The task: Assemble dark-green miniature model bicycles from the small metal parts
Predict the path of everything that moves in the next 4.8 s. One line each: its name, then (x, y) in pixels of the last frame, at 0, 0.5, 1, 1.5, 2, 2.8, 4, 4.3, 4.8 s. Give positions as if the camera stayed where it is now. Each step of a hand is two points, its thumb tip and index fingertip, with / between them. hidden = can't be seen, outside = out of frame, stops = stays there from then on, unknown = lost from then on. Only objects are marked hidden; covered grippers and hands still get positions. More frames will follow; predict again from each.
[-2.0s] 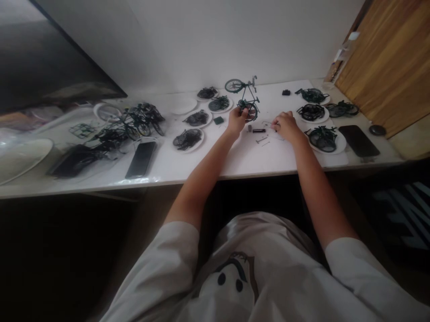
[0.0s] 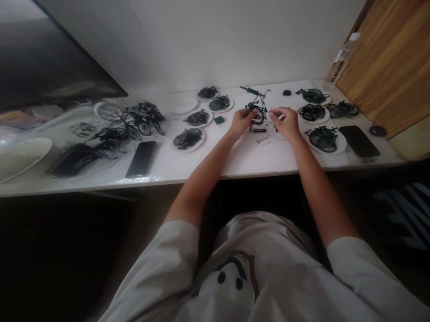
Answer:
dark-green miniature model bicycle: (257, 103) (257, 104) (257, 104) (258, 105) (259, 106) (259, 105) (250, 96) (242, 93) (246, 95)
left hand: (261, 107)/(257, 114) (262, 108)/(259, 115) (262, 108)/(258, 117) (262, 109)/(257, 118) (263, 113)/(255, 120) (264, 110)/(258, 119) (255, 110)/(251, 109) (245, 106)/(243, 105) (249, 107)/(247, 107)
right hand: (268, 113)/(268, 114) (269, 114)/(269, 114) (268, 116)/(268, 117) (269, 117)/(268, 119) (266, 119)/(265, 121) (264, 120)/(264, 120) (268, 116)/(268, 117) (267, 123)/(268, 124) (265, 126)/(268, 127)

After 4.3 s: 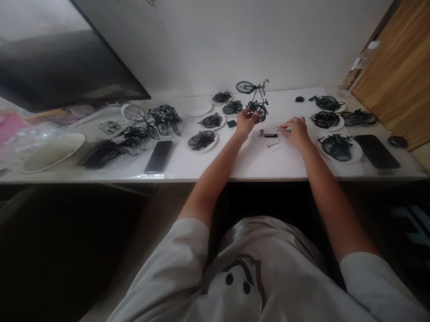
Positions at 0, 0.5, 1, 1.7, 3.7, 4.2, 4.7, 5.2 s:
dark-green miniature model bicycle: (255, 99) (259, 101) (263, 102) (275, 107) stops
left hand: (258, 112)/(255, 110) (262, 113)/(259, 112) (266, 114)/(263, 114) (275, 120)/(270, 121) stops

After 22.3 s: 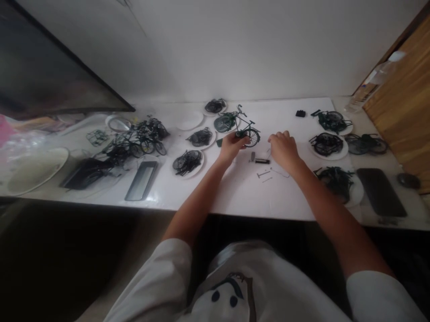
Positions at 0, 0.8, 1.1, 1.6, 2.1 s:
left hand: (250, 138)/(245, 136) (244, 134)/(241, 132) (248, 131)/(242, 133) (244, 130)/(241, 131) (258, 141)/(253, 144)
right hand: (275, 144)/(268, 144) (271, 149)/(262, 146) (273, 143)/(266, 142) (286, 145)/(275, 143) (283, 163)/(293, 163)

